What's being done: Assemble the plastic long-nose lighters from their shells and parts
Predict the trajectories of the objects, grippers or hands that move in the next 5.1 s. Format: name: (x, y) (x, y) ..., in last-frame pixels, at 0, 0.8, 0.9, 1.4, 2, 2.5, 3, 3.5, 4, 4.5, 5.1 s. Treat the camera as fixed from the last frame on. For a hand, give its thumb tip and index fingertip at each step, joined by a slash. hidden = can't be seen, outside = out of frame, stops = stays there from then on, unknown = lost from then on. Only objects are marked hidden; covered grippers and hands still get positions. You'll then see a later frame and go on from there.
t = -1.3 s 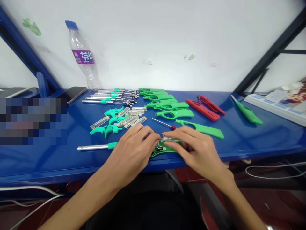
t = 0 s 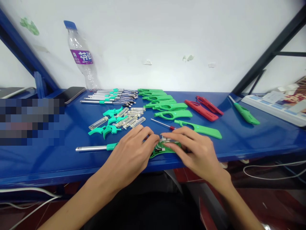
open green lighter body with metal nozzle: (156, 149) (155, 149) (155, 150) (154, 151) (155, 152) (156, 152) (154, 153) (156, 152) (153, 151) (150, 152) (148, 151)
clear plastic fuel tank: (171, 140) (170, 142) (170, 141) (171, 141) (171, 144) stops
left hand: (152, 141)/(158, 143) (155, 142)/(159, 142) (155, 142)/(159, 143) (155, 139)/(157, 141) (154, 141)/(157, 145) (155, 143)/(158, 147) (153, 144)/(156, 147) (156, 143)/(160, 137) (153, 153)/(157, 146) (133, 147)/(144, 140) (121, 142)/(131, 148)
right hand: (167, 142)/(163, 135) (167, 144)/(162, 137) (167, 144)/(162, 137) (168, 142)/(166, 138) (165, 146)/(163, 141) (166, 146)/(163, 142) (165, 147)/(162, 142) (166, 145)/(162, 141) (165, 148)/(161, 146) (166, 150)/(162, 147) (167, 148)/(161, 144)

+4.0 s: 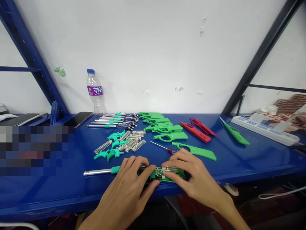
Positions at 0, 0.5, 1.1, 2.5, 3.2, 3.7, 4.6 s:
left hand: (154, 177)/(158, 169) (136, 170)/(146, 163) (125, 166)/(133, 172) (138, 168)/(146, 167) (137, 169)/(146, 169) (144, 174)/(147, 172) (140, 171)/(146, 172)

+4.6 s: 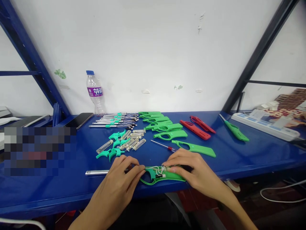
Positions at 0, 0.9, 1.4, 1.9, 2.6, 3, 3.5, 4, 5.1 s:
open green lighter body with metal nozzle: (150, 174) (150, 174) (150, 175) (151, 175) (150, 175) (150, 175) (150, 175) (149, 175) (143, 168)
clear plastic fuel tank: (172, 168) (172, 169) (171, 172) (171, 172) (169, 172) (170, 173) (170, 172) (169, 171) (163, 162)
green lighter shell half: (196, 148) (196, 148) (196, 148) (196, 148) (196, 148) (196, 148) (196, 148) (196, 148) (210, 145)
left hand: (140, 169)/(147, 170) (140, 169)/(146, 169) (140, 169)/(147, 170) (140, 168)/(146, 169) (133, 171)/(149, 169) (143, 178)/(149, 169) (147, 182)/(148, 170) (148, 182)/(146, 170) (140, 175)/(141, 164)
right hand: (167, 168)/(161, 168) (170, 167)/(162, 170) (172, 167)/(160, 171) (177, 170)/(161, 175) (175, 170)/(160, 174) (174, 170)/(160, 175) (173, 169)/(162, 176) (177, 169)/(162, 178) (222, 154)/(215, 145)

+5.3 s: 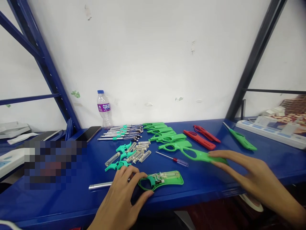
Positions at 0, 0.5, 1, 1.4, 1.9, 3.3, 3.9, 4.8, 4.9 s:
clear plastic fuel tank: (170, 174) (170, 174) (167, 169) (167, 168) (169, 172) (170, 176) stops
right hand: (216, 165)/(209, 157) (191, 170)/(185, 163) (162, 172)/(155, 168) (162, 170)/(157, 170) (163, 170)/(162, 175) (167, 178)/(160, 176) (170, 175)/(162, 176) stops

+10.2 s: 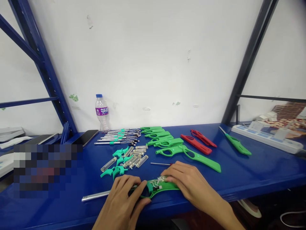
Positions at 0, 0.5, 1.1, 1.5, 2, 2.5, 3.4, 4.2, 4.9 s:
right hand: (166, 177)/(161, 179) (165, 178)/(161, 177) (166, 178)/(161, 178) (166, 178)/(161, 177) (166, 179)/(157, 176) (166, 177)/(156, 174) (168, 182)/(154, 180) (170, 180)/(157, 178) (173, 178)/(159, 181)

